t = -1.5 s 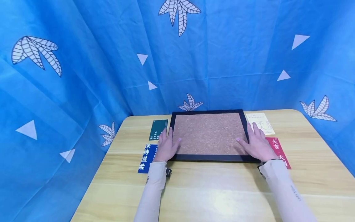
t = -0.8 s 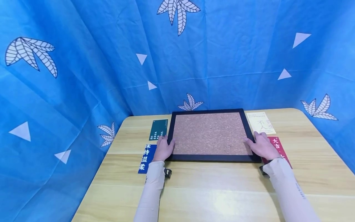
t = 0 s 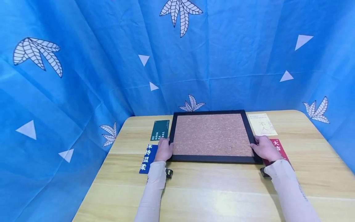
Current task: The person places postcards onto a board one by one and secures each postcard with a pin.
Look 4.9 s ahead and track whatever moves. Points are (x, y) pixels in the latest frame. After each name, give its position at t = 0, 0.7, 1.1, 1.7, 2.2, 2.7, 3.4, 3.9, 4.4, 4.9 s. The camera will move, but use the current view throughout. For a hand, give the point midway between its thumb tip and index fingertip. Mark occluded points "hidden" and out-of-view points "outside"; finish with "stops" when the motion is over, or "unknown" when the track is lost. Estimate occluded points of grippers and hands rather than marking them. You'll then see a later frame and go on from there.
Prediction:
black-framed cork board: (211, 135) (211, 136) (211, 138) (212, 143) (212, 145) (212, 148) (213, 150) stops
left hand: (168, 140) (169, 143) (168, 145) (168, 149) (168, 153) (167, 156) (167, 158) (168, 161) (166, 155) (167, 153)
right hand: (250, 145) (251, 148) (252, 151) (252, 155) (253, 156) (255, 162) (256, 164) (257, 164) (256, 164) (257, 161)

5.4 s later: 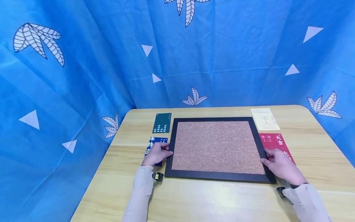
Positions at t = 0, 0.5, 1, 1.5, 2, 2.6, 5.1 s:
right hand: (261, 155) (270, 147) (287, 132) (290, 124) (286, 123) (281, 127) (281, 127)

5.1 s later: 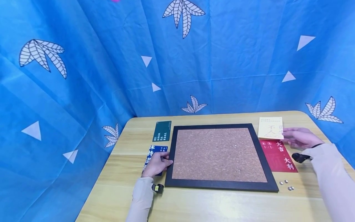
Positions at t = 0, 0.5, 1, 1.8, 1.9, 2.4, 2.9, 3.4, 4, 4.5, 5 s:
cream postcard: (271, 128) (269, 125) (259, 123) (244, 122) (242, 122) (230, 123) (219, 129) (210, 134) (205, 140) (204, 141) (202, 142)
right hand: (281, 133) (276, 130) (267, 127) (252, 126) (251, 126) (239, 127) (227, 132) (217, 137) (213, 143) stops

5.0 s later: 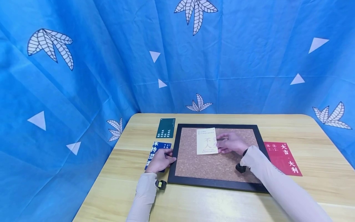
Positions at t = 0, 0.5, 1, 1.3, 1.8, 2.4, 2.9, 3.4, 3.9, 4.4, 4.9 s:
cream postcard: (207, 141) (202, 142) (198, 141) (197, 141) (195, 141) stops
left hand: (172, 155) (172, 155) (172, 154) (172, 154) (172, 155) (172, 154) (173, 155) (173, 154) (173, 155) (170, 149) (174, 141)
right hand: (215, 143) (210, 144) (206, 144) (205, 144) (203, 143) stops

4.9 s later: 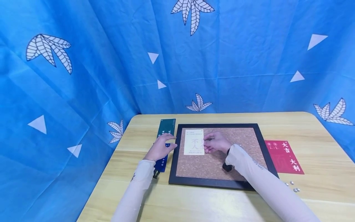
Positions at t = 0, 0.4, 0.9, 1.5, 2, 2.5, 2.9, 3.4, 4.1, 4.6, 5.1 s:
left hand: (174, 142) (182, 147) stops
right hand: (201, 142) (201, 143) (202, 143) (202, 142) (202, 144) (208, 142) (217, 140) (230, 140) (253, 143) (269, 148) (282, 155)

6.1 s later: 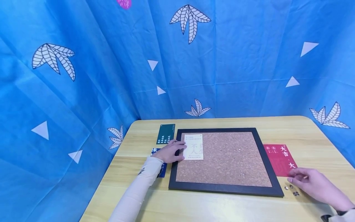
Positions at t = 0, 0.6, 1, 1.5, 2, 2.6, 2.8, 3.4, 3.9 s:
right hand: (286, 177) (285, 185) (284, 188) (285, 190) (287, 187) (288, 189) (290, 188) (289, 184) (289, 185)

